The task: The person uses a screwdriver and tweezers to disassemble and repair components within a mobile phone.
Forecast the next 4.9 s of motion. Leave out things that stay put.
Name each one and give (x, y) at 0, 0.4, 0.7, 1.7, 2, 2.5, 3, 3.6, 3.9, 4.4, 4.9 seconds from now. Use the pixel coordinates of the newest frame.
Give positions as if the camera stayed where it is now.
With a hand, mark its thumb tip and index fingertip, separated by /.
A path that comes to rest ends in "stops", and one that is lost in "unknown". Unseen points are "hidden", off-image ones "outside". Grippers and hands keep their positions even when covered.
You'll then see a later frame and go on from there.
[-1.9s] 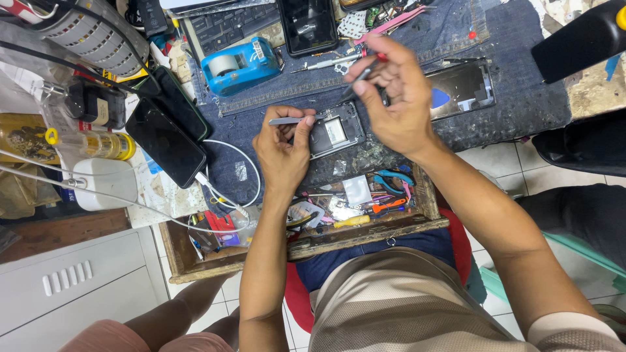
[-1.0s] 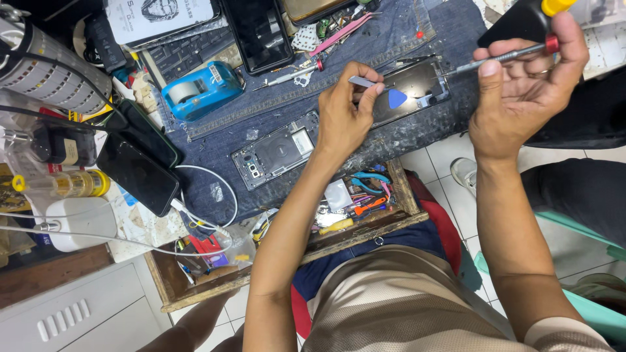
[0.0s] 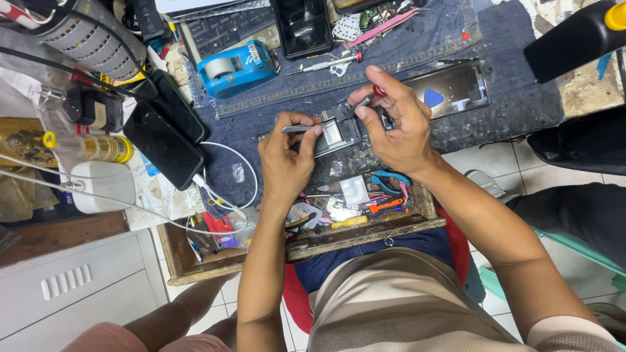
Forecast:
red-capped precision screwdriver: (363, 102) (356, 103) (345, 107) (346, 96) (347, 98) (350, 99) (425, 90) (380, 102) (376, 99) (515, 78) (545, 78)
gray metal tweezers: (301, 128) (303, 129) (303, 128) (307, 123) (305, 125) (305, 123) (299, 129) (298, 131) (297, 131) (365, 101) (420, 86)
left hand: (317, 125)/(310, 121) (320, 125)/(312, 122) (321, 125)/(312, 122) (323, 123)/(313, 121) (322, 121)/(314, 119) (323, 121)/(315, 118) (317, 126)/(308, 124) (315, 127)/(305, 126) (315, 127)/(306, 125) (384, 101)/(376, 97) (437, 91)/(431, 81)
right hand: (359, 108)/(372, 68) (353, 108)/(357, 72) (342, 111)/(337, 84) (339, 105)/(339, 75) (341, 102)/(341, 78) (348, 104)/(348, 73) (417, 95)/(462, 66) (374, 110)/(400, 76) (370, 107)/(397, 72) (499, 82)/(576, 57) (528, 79)/(611, 54)

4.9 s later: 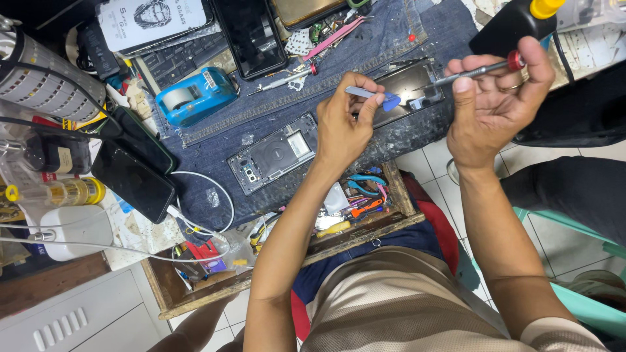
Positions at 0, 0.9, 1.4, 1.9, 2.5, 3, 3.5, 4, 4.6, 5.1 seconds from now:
red-capped precision screwdriver: (474, 72) (363, 98) (271, 120) (260, 134) (278, 130) (273, 129) (266, 130) (272, 128) (279, 124) (297, 113)
gray metal tweezers: (365, 94) (237, 144) (233, 157) (232, 157) (237, 150) (222, 155) (241, 151) (247, 148) (256, 148) (247, 150)
left hand: (381, 96)/(374, 88) (253, 140)/(241, 137) (246, 153)/(236, 153) (243, 152)/(225, 144) (248, 147)/(232, 136) (244, 155)/(228, 145) (257, 151)/(249, 141) (261, 151)/(255, 142) (268, 148)/(262, 142) (265, 150)/(260, 145)
right hand: (460, 76)/(527, 44) (355, 107)/(383, 64) (271, 128)/(266, 92) (256, 139)/(247, 115) (276, 135)/(266, 112) (269, 139)/(263, 111) (265, 130)/(251, 110) (268, 136)/(257, 106) (275, 134)/(272, 102) (292, 120)/(305, 90)

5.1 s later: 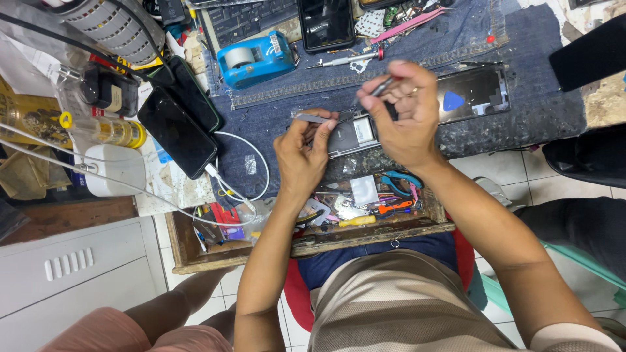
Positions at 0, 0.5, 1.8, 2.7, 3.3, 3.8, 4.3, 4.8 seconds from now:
red-capped precision screwdriver: (378, 91) (527, 92) (377, 80) (358, 88) (356, 88) (363, 81) (365, 77) (374, 74)
gray metal tweezers: (314, 118) (369, 91) (315, 107) (323, 107) stops
left hand: (332, 122)/(328, 117) (387, 100)/(384, 89) (331, 112)/(326, 103) (335, 111)/(330, 104) stops
right hand: (368, 97)/(396, 67) (515, 87)/(596, 84) (367, 88)/(390, 47) (345, 97)/(348, 73) (352, 91)/(356, 61) (357, 89)/(367, 54) (359, 88)/(373, 49) (364, 87)/(384, 44)

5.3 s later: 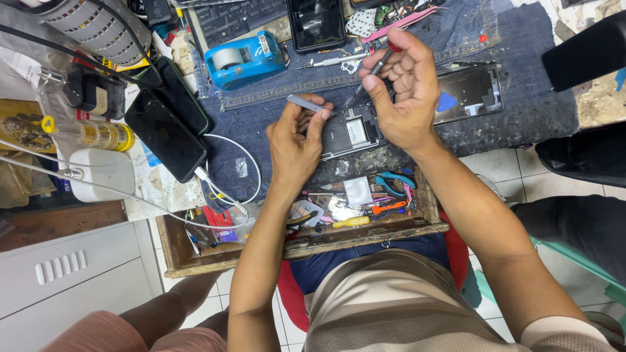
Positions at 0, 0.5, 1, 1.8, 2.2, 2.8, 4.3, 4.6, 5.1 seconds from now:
red-capped precision screwdriver: (375, 70) (366, 75) (358, 84) (485, 69) (546, 80) (522, 74) (511, 53) (498, 53) (341, 123)
gray metal tweezers: (308, 105) (312, 105) (313, 105) (322, 101) (427, 70) (440, 70) (269, 146) (260, 154) (248, 166)
left hand: (325, 111)/(320, 101) (328, 110)/(323, 101) (330, 111)/(325, 103) (340, 107)/(337, 98) (437, 82)/(436, 71) (450, 82)/(449, 71) (289, 146)/(276, 138) (282, 153)/(270, 144) (265, 167)/(254, 157)
right hand: (363, 80)/(391, 39) (356, 86)/(376, 45) (350, 96)/(363, 62) (467, 74)/(545, 50) (529, 82)/(614, 81) (505, 78)/(584, 60) (512, 53)/(521, 36) (478, 53)/(506, 28) (334, 134)/(352, 87)

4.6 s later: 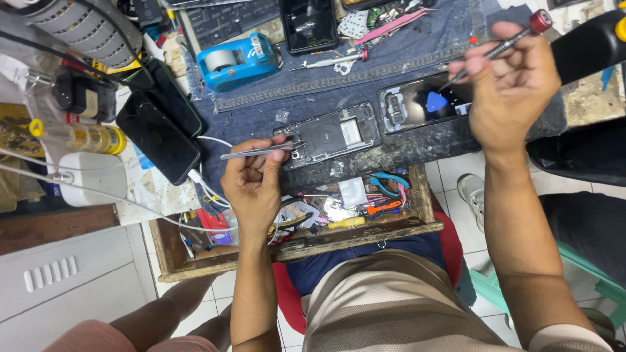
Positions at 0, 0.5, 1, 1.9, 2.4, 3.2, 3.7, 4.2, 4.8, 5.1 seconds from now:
red-capped precision screwdriver: (494, 53) (340, 120) (310, 138) (290, 162) (291, 156) (288, 166) (298, 148) (303, 144) (309, 137) (335, 122)
gray metal tweezers: (258, 152) (246, 164) (262, 167) (268, 169) (266, 169) (265, 170) (271, 169) (273, 172) (276, 175) (269, 178)
left hand: (281, 151)/(268, 141) (263, 165)/(252, 155) (277, 167)/(271, 159) (282, 168)/(276, 161) (281, 167)/(275, 160) (283, 170)/(275, 162) (283, 168)/(277, 163) (285, 169)/(279, 165) stops
right hand: (475, 53)/(502, 28) (333, 132)/(352, 85) (306, 148)/(309, 112) (300, 161)/(292, 141) (296, 155)/(285, 141) (289, 178)/(275, 174) (294, 155)/(285, 131) (300, 150)/(300, 126) (307, 150)/(311, 117) (332, 132)/(357, 96)

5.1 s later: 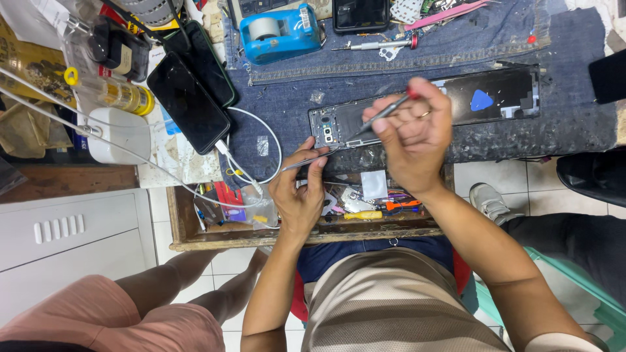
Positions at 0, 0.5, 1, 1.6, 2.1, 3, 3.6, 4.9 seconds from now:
red-capped precision screwdriver: (383, 112) (453, 104) (448, 107) (458, 107) (596, 103) (554, 97) (370, 84) (345, 91)
gray metal tweezers: (305, 161) (303, 166) (310, 164) (311, 164) (456, 107) (460, 101) (302, 116) (308, 112)
left hand: (322, 156)/(315, 152) (320, 159)/(312, 155) (325, 160)/(322, 156) (325, 159)/(322, 156) (465, 110)/(467, 107) (471, 109)/(470, 98) (319, 117)/(314, 109) (323, 114)/(316, 108)
right hand: (379, 122)/(413, 87) (441, 111)/(500, 81) (439, 114)/(496, 85) (450, 113)/(511, 85) (586, 104)/outside (540, 97)/outside (362, 96)/(385, 48) (341, 98)/(339, 69)

